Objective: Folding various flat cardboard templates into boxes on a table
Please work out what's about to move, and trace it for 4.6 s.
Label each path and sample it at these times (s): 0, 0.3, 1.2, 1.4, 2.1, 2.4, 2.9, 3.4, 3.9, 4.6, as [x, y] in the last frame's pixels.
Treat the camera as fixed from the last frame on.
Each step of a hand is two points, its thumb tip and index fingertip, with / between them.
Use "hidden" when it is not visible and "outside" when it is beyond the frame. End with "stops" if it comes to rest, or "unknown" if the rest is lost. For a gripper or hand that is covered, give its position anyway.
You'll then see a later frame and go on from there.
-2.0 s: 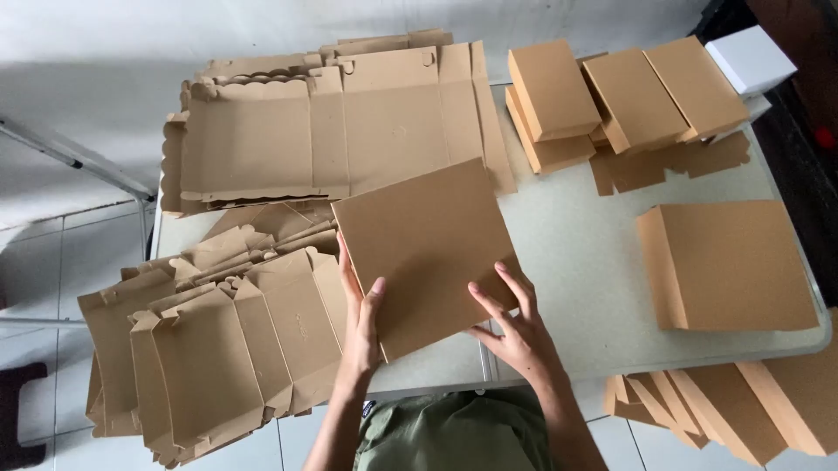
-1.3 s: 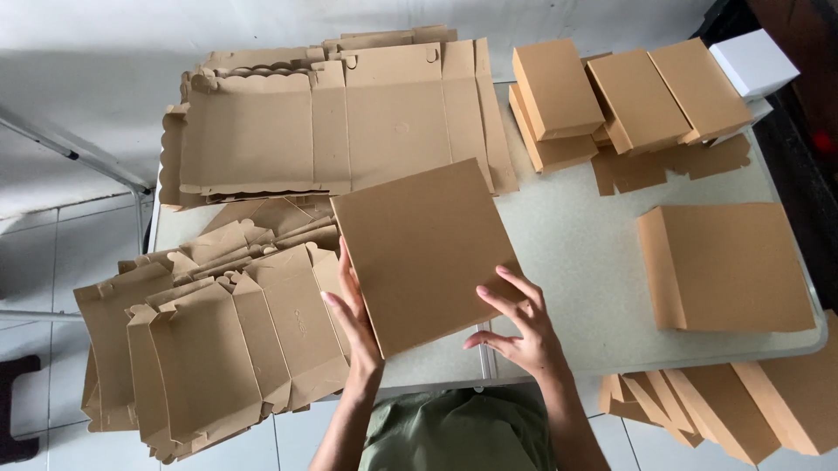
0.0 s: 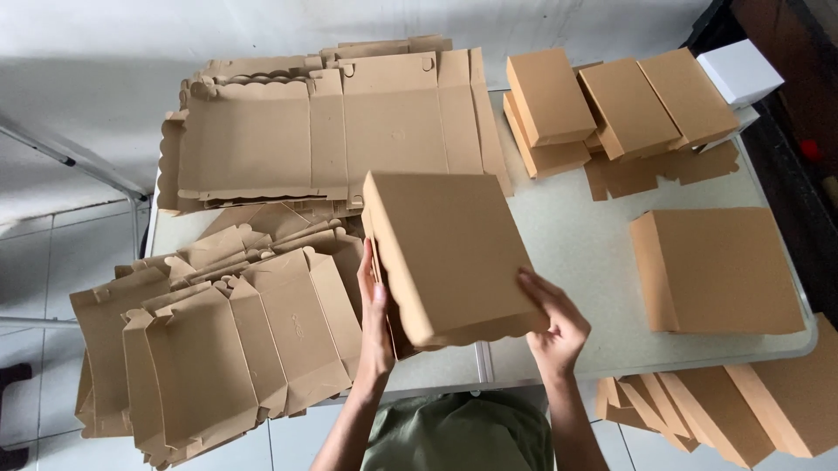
brown cardboard box with scalloped lid: [448, 262] [502, 244] [458, 242] [434, 249] [425, 247] [423, 247] [422, 239] stops
left hand: [379, 282]/[366, 237] [369, 290]/[341, 248] [455, 304]/[449, 293] [485, 275]/[473, 262] [482, 236]/[480, 245] [482, 232]/[478, 233] [468, 244]/[465, 238] [473, 233]/[468, 229] [471, 238]/[469, 233] [469, 238]/[468, 228]
right hand: [520, 294]/[520, 280] [570, 299]/[587, 283] [511, 235]/[515, 251] [482, 228]/[475, 224] [479, 236]/[480, 216] [473, 238]/[472, 233] [473, 223]/[471, 218] [472, 230]/[467, 222] [490, 229]/[482, 210] [481, 231]/[483, 207]

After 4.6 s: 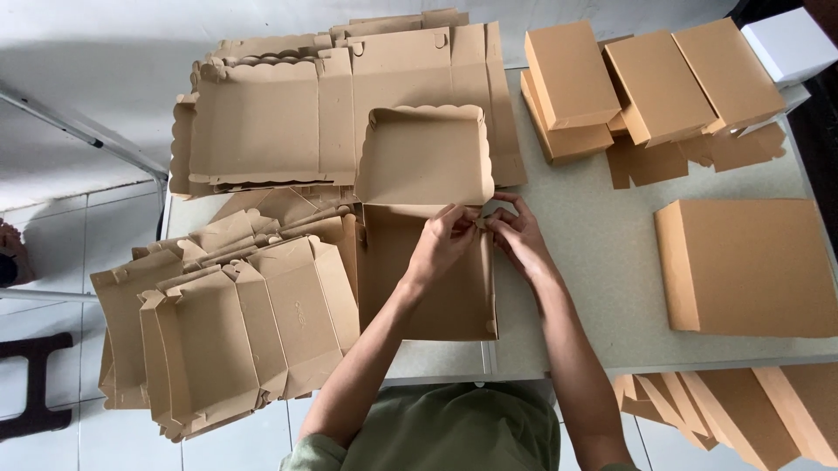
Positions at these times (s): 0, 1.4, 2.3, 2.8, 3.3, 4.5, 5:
brown cardboard box with scalloped lid: [427, 229] [428, 230] [426, 231] [426, 230] [427, 228] [457, 262] [452, 245]
left hand: [475, 229]/[474, 219] [481, 232]/[479, 225] [481, 233]/[483, 229] [484, 234]/[485, 229] [491, 241]/[494, 243] [506, 237]/[514, 213] [429, 189]/[440, 185]
right hand: [489, 222]/[493, 196] [489, 224]/[494, 207] [492, 224]/[497, 221] [486, 226]/[489, 233] [487, 213]/[481, 230] [517, 232]/[505, 222] [632, 255]/[584, 197]

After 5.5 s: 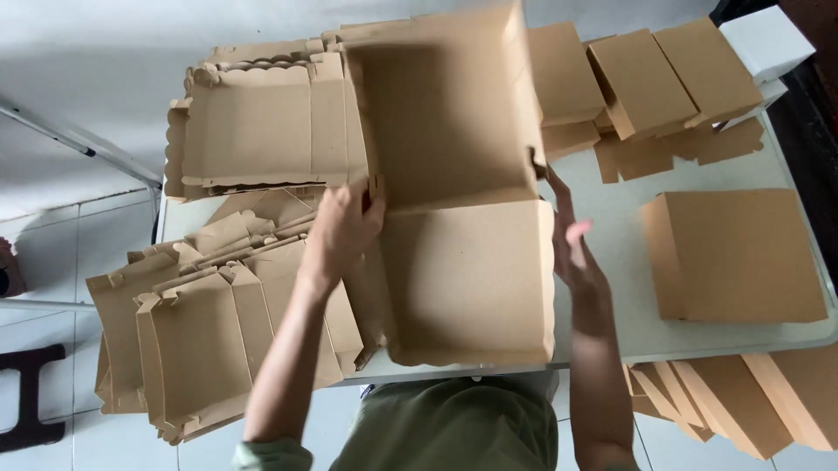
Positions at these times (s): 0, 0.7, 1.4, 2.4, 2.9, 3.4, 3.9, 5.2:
brown cardboard box with scalloped lid: [456, 196] [432, 245] [433, 253] [434, 249] [433, 250] [432, 247] [435, 249] [443, 247]
left hand: [381, 199]/[373, 204] [429, 240]/[412, 216] [486, 272]/[485, 266] [486, 241]/[489, 237] [476, 244]/[487, 242] [489, 241]/[488, 239] [490, 245]/[484, 237] [509, 231]/[503, 223]
right hand: [599, 217]/[540, 152] [485, 212]/[488, 233] [488, 231]/[492, 238] [493, 243]/[505, 246] [491, 246]/[501, 249] [489, 236]/[500, 242] [491, 240]/[502, 245] [490, 249]/[511, 229]

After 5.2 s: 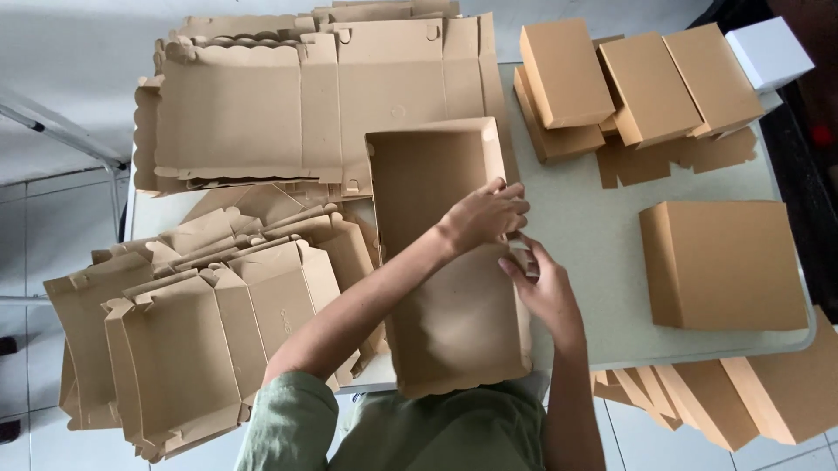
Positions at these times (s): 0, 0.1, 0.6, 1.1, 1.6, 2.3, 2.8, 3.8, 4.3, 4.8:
brown cardboard box with scalloped lid: [445, 251] [448, 252] [476, 263] [476, 276] [480, 277] [483, 278] [476, 267] [515, 262] [520, 270] [520, 268]
left hand: [511, 235]/[505, 227] [505, 226]/[505, 223] [499, 200]/[499, 193] [482, 219]/[486, 203] [482, 222]/[488, 205] [485, 217]/[488, 206] [474, 204]/[480, 199] [473, 207]/[482, 200] [477, 214]/[488, 210] [482, 207]/[488, 202]
right hand: [499, 259]/[519, 236] [509, 258]/[522, 232] [529, 214]/[523, 195] [498, 220]/[494, 204] [500, 224]/[498, 208] [498, 218]/[505, 214] [511, 212]/[511, 197] [726, 303]/[692, 251] [614, 314]/[592, 283] [642, 320]/[613, 275]

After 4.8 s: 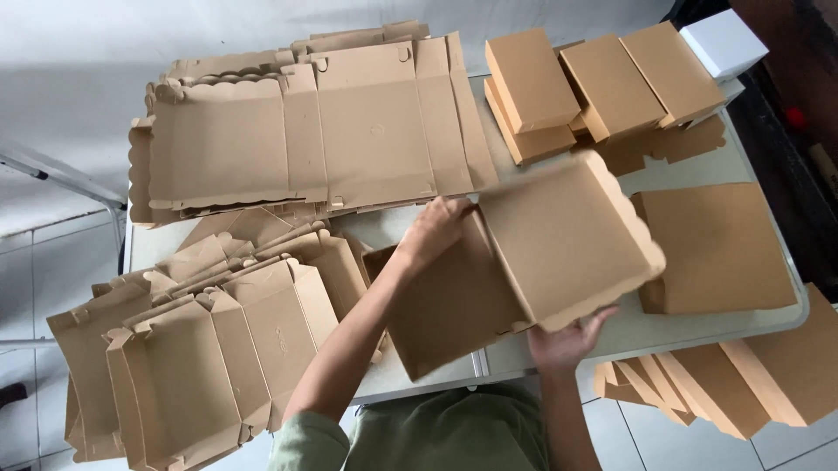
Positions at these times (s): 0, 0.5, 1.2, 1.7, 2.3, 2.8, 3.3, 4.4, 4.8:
brown cardboard box with scalloped lid: [503, 268] [477, 235] [440, 241] [444, 238] [448, 229] [465, 250] [458, 276] stops
left hand: [464, 214]/[469, 208] [409, 249]/[413, 198] [387, 247]/[384, 220] [388, 246]/[384, 208] [379, 213]/[374, 193] [389, 219]/[391, 205] [383, 290]/[379, 254] [403, 319]/[391, 277] [398, 343]/[406, 297]
right hand: [621, 308]/[591, 267] [551, 211]/[558, 181] [496, 241]/[501, 227] [498, 238]/[505, 219] [523, 188]/[518, 181] [541, 221]/[546, 210] [547, 277]/[537, 253] [500, 305]/[523, 267] [505, 304]/[529, 264]

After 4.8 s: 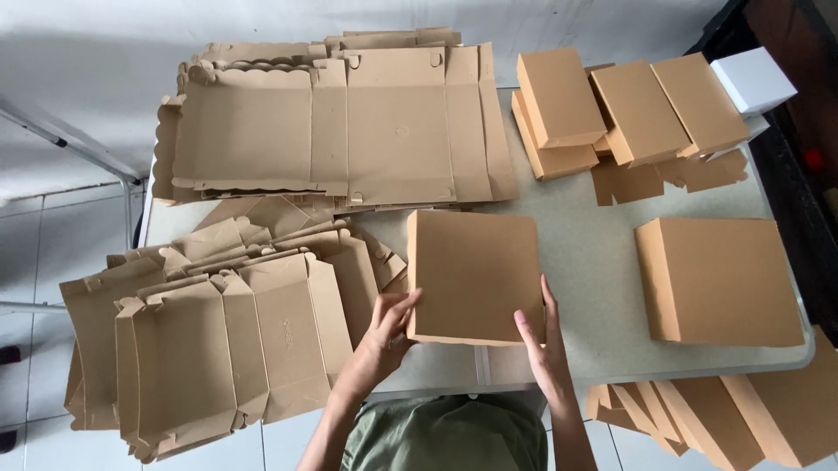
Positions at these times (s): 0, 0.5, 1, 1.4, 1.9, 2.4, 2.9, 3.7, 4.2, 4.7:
brown cardboard box with scalloped lid: [474, 277] [474, 273] [476, 267] [478, 264] [478, 264] [486, 292] [485, 258] [481, 252] [493, 304] [456, 289]
left hand: [407, 342]/[420, 296] [406, 328]/[415, 295] [420, 315]/[418, 293] [425, 315]/[415, 292] [435, 320]/[414, 277] [426, 311]/[408, 239] [411, 293]/[410, 237] [418, 279]/[392, 229] [441, 366]/[408, 268] [489, 337]/[459, 242]
right hand: [519, 312]/[544, 275] [514, 318]/[545, 275] [518, 314]/[545, 273] [538, 307]/[542, 277] [522, 321]/[543, 271] [526, 319]/[573, 231] [508, 278]/[525, 237] [513, 268]/[526, 237] [646, 316]/[609, 233] [485, 328]/[514, 233]

